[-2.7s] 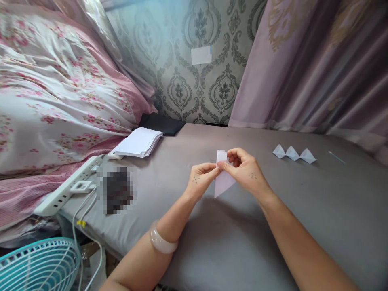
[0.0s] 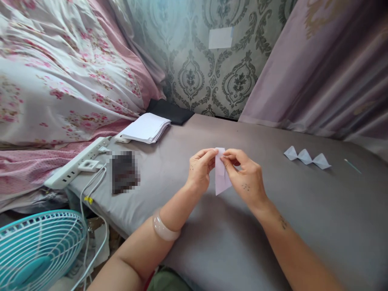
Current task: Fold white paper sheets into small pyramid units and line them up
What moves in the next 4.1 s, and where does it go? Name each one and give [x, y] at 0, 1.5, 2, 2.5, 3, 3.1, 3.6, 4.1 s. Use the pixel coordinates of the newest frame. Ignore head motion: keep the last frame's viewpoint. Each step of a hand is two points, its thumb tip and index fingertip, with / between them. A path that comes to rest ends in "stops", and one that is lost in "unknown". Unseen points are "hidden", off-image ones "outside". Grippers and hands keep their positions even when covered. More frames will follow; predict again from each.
left hand: [219, 150]/[217, 153] [230, 156]/[231, 151] [231, 157]/[230, 153] [232, 159]/[232, 153] [232, 159]/[232, 154] [232, 159]/[232, 154] [232, 157]/[230, 153] [223, 150]/[222, 150]
right hand: [224, 158]/[222, 155] [229, 155]/[226, 153] [230, 155]/[227, 153] [231, 155]/[228, 156] [231, 154]/[227, 158] [232, 154]/[227, 156] [230, 153]/[227, 160] [225, 157]/[222, 162]

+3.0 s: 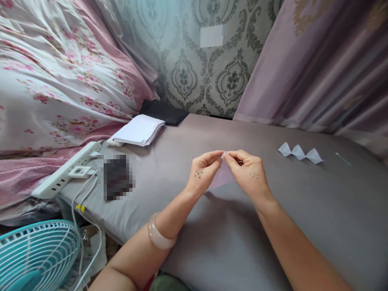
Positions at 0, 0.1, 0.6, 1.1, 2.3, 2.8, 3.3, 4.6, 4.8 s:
folded white paper sheet: [222, 174] [222, 174] [222, 173] [214, 169] [218, 177] [214, 179] [212, 182] [234, 181] [237, 184]
left hand: [226, 160]/[226, 154] [225, 159]/[226, 154] [225, 158]/[224, 153] [217, 150]/[216, 151] [217, 153]/[215, 155] [215, 153]/[215, 154] [218, 153]/[219, 153] [236, 160]/[233, 162] [238, 162]/[235, 163]
right hand: [225, 154]/[221, 158] [226, 154]/[221, 156] [224, 153]/[222, 160] [219, 157]/[217, 162] [217, 158]/[214, 151] [220, 161]/[211, 151] [225, 166]/[215, 153] [232, 160]/[234, 164] unknown

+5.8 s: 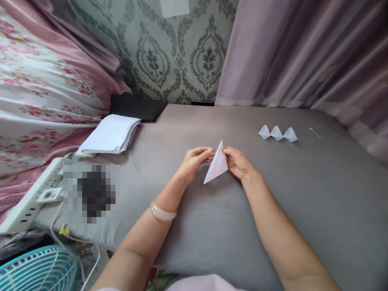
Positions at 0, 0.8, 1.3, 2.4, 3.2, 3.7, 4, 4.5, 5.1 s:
folded white paper sheet: [217, 164] [209, 152] [207, 159] stops
left hand: [213, 150]/[215, 151] [213, 158]/[214, 161] [200, 157]/[205, 152] [202, 158]/[204, 161] [195, 157]/[202, 157] [196, 157]/[202, 157] [200, 160]/[201, 157] [204, 167]/[201, 157] [198, 159]/[199, 157]
right hand: [222, 151]/[222, 150] [215, 147]/[217, 140] [216, 156]/[215, 148] [217, 161]/[213, 157] [216, 165]/[206, 163] [210, 165]/[207, 163] [211, 167]/[208, 163] [211, 169]/[208, 163] [216, 175]/[204, 169]

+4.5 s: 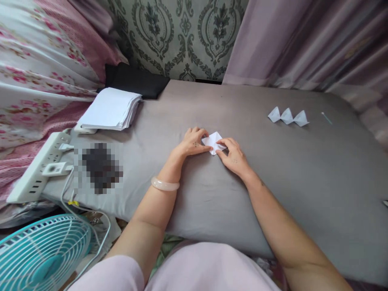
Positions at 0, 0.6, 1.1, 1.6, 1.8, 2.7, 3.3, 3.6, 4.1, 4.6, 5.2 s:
folded white paper sheet: [214, 143] [214, 142] [213, 143] [219, 142] [219, 144] [214, 143] [213, 146] [212, 151] stops
left hand: [212, 148]/[208, 138] [205, 140]/[206, 138] [201, 133]/[205, 132] [215, 136]/[217, 136] [217, 134]/[216, 134] [208, 151]/[210, 142] [206, 145]/[206, 148] [203, 147]/[203, 149] [203, 145]/[201, 149] [205, 145]/[206, 142] [207, 147]/[214, 142]
right hand: [219, 150]/[216, 144] [223, 156]/[211, 150] [223, 155]/[211, 150] [224, 157]/[210, 151] [225, 157]/[211, 150] [223, 155]/[216, 144] [223, 151]/[215, 147] [222, 149]/[220, 149] [222, 147]/[224, 151] stops

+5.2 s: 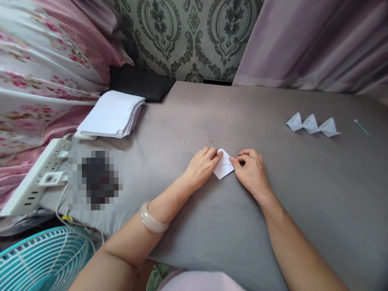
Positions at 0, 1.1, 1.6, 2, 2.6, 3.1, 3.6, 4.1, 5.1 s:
left hand: [214, 160]/[222, 154] [213, 160]/[223, 154] [211, 161]/[222, 155] [212, 161]/[207, 157] [205, 159]/[205, 161] [206, 160]/[208, 161] [215, 178]/[217, 174] [215, 168]/[214, 170] [212, 162]/[212, 155]
right hand: [231, 158]/[234, 164] [245, 171]/[233, 164] [241, 170]/[231, 168] [228, 171]/[218, 159] [227, 170]/[219, 158] [220, 169]/[218, 160] [224, 171]/[219, 160] [224, 171]/[218, 160] [226, 164]/[226, 150]

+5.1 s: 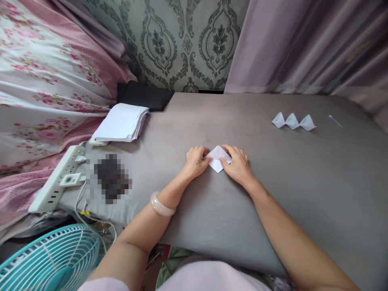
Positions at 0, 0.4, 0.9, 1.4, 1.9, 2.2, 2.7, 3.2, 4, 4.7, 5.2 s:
folded white paper sheet: [217, 158] [217, 162] [216, 162] [219, 158] [215, 162] [216, 162] [213, 166] [216, 153] [216, 155] [214, 152] [213, 153]
right hand: [222, 158]/[221, 146] [222, 156]/[220, 153] [222, 157]/[221, 149] [226, 149]/[225, 149] [221, 153]/[222, 151] [222, 155]/[222, 155] [221, 158]/[221, 158] [227, 153]/[226, 149] [227, 158]/[222, 159] [223, 153]/[225, 157] [222, 153]/[227, 158]

